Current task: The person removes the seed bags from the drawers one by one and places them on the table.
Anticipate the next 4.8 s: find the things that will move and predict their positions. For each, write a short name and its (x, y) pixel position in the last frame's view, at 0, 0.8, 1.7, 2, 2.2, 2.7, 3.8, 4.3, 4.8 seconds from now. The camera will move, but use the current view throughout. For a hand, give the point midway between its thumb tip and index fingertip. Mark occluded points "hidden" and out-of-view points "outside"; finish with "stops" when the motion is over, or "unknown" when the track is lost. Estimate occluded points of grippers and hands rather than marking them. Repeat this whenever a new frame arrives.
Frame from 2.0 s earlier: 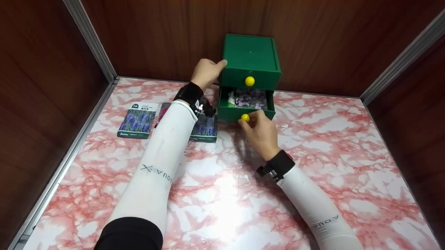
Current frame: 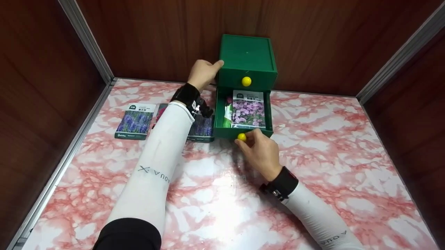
left hand: (220, 65) (219, 66) (229, 85) (230, 97) (231, 102) (236, 109) (235, 113) (234, 108) (232, 110)
right hand: (245, 137) (247, 137) (261, 109) (260, 108) (258, 110) (255, 116) (253, 115) (255, 108) (258, 104)

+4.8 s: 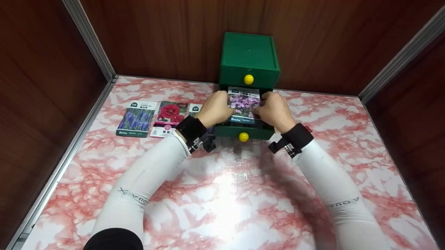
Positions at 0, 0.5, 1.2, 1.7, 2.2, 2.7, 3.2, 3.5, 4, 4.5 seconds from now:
seed packet with small pink flowers: (244, 105) (246, 108) (254, 112) (264, 115) (277, 111) (295, 107) (306, 107) (308, 110) (300, 116) (290, 123)
left hand: (234, 107) (237, 106) (243, 112) (252, 115) (261, 119) (278, 126) (291, 132) (296, 138) (295, 145) (285, 148)
right hand: (260, 102) (265, 102) (271, 109) (280, 111) (292, 108) (307, 105) (319, 104) (319, 108) (313, 114) (298, 121)

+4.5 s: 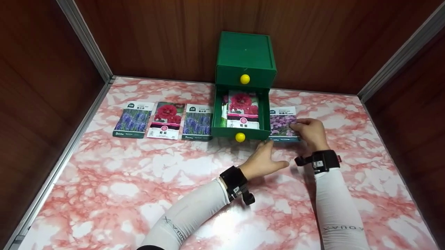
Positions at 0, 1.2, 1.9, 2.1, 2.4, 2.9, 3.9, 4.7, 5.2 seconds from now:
seed packet with small pink flowers: (283, 124) (275, 128) (275, 129) (274, 129) (269, 143) stops
left hand: (282, 148) (279, 156) (277, 158) (277, 154) (283, 156) (279, 134) (239, 107) (237, 116) (237, 117)
right hand: (295, 120) (287, 127) (286, 128) (287, 127) (290, 123) (291, 116) (264, 108) (255, 119) (252, 117)

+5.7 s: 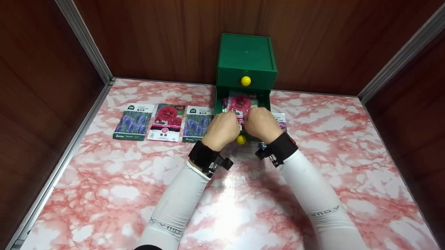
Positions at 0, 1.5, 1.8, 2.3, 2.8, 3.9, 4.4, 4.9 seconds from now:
seed packet with large red flower: (242, 110) (244, 111) (245, 111) (248, 114) (252, 115) (261, 115) (266, 116) (275, 119)
left hand: (238, 122) (235, 112) (237, 112) (239, 114) (243, 115) (249, 116) (254, 118) (265, 121)
right hand: (254, 120) (258, 112) (259, 110) (264, 113) (269, 114) (278, 113) (282, 114) (292, 116)

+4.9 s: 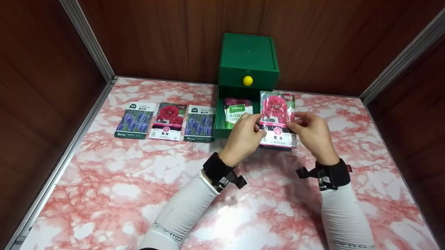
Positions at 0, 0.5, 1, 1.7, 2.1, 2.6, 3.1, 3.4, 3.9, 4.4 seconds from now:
seed packet with large red flower: (277, 119) (291, 118) (304, 117) (308, 122) (308, 126) (308, 129) (307, 131) stops
left hand: (267, 121) (281, 124) (294, 131) (303, 143) (305, 149) (305, 153) stops
right hand: (293, 116) (307, 114) (319, 113) (323, 117) (323, 121) (322, 124) (320, 126) stops

